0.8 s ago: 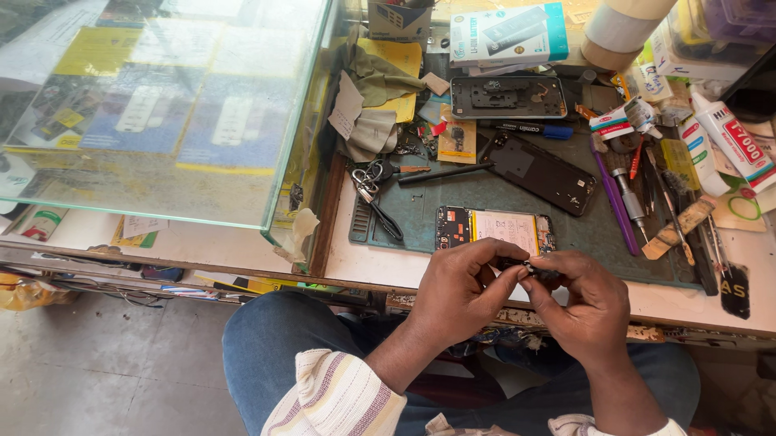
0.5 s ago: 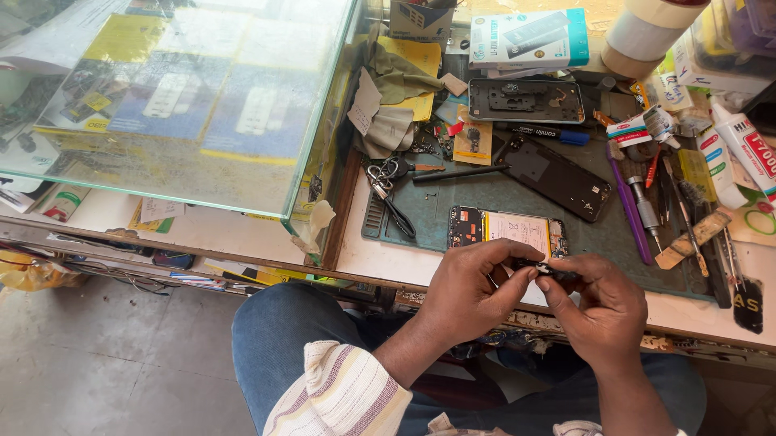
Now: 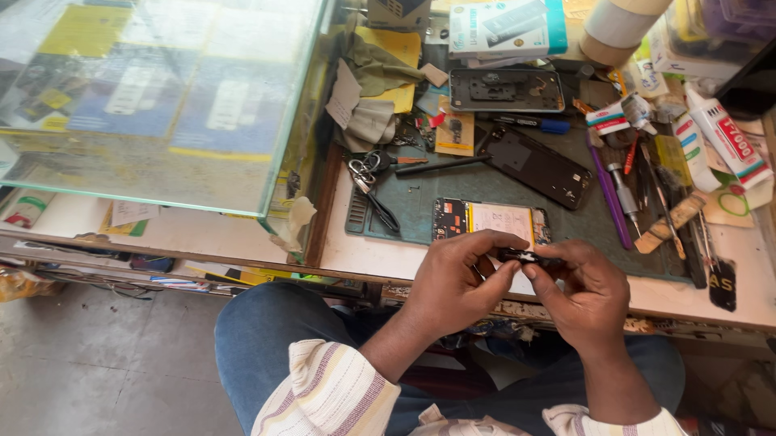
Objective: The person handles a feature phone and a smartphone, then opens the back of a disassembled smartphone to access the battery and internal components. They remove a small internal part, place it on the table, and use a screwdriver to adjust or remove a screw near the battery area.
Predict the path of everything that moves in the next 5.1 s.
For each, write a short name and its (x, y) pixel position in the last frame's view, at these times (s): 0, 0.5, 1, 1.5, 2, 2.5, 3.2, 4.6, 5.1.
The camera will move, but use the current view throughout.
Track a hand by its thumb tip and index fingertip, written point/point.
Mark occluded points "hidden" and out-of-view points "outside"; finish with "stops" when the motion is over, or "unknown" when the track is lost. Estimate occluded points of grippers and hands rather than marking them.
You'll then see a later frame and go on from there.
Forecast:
small black phone speaker module: (527, 257) (522, 257) (525, 266) (523, 268) (589, 236) (585, 239) hidden hidden (576, 238)
opened smartphone with exposed battery: (490, 223) (490, 223) (490, 223) (490, 223) (490, 223) (490, 223) (490, 223) (511, 218) (489, 226)
left hand: (512, 264)/(519, 245) (502, 269)/(519, 241) (506, 267)/(511, 259) (505, 272)/(510, 265) (453, 221)/(457, 197) (421, 205)/(434, 190) (454, 260)/(451, 182) (500, 244)/(451, 167) (491, 251)/(456, 169)
right hand: (528, 270)/(540, 249) (525, 274)/(535, 253) (517, 278)/(530, 261) (517, 279)/(530, 264) (582, 250)/(597, 231) (579, 249)/(591, 229) (543, 261)/(559, 219) (554, 238)/(512, 214) (506, 274)/(498, 223)

